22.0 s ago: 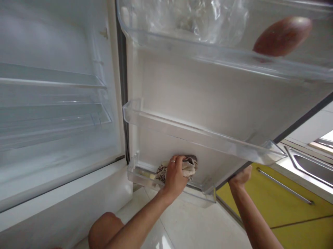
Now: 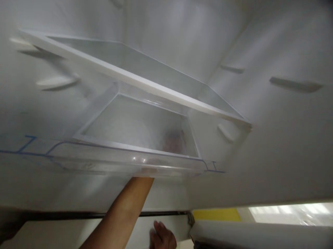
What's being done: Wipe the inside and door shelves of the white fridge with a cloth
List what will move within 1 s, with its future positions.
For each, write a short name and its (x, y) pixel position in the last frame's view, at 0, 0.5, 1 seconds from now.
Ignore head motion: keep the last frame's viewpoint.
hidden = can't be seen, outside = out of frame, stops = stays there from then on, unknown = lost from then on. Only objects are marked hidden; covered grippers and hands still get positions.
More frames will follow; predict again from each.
beige patterned cloth: hidden (181, 185) (182, 197)

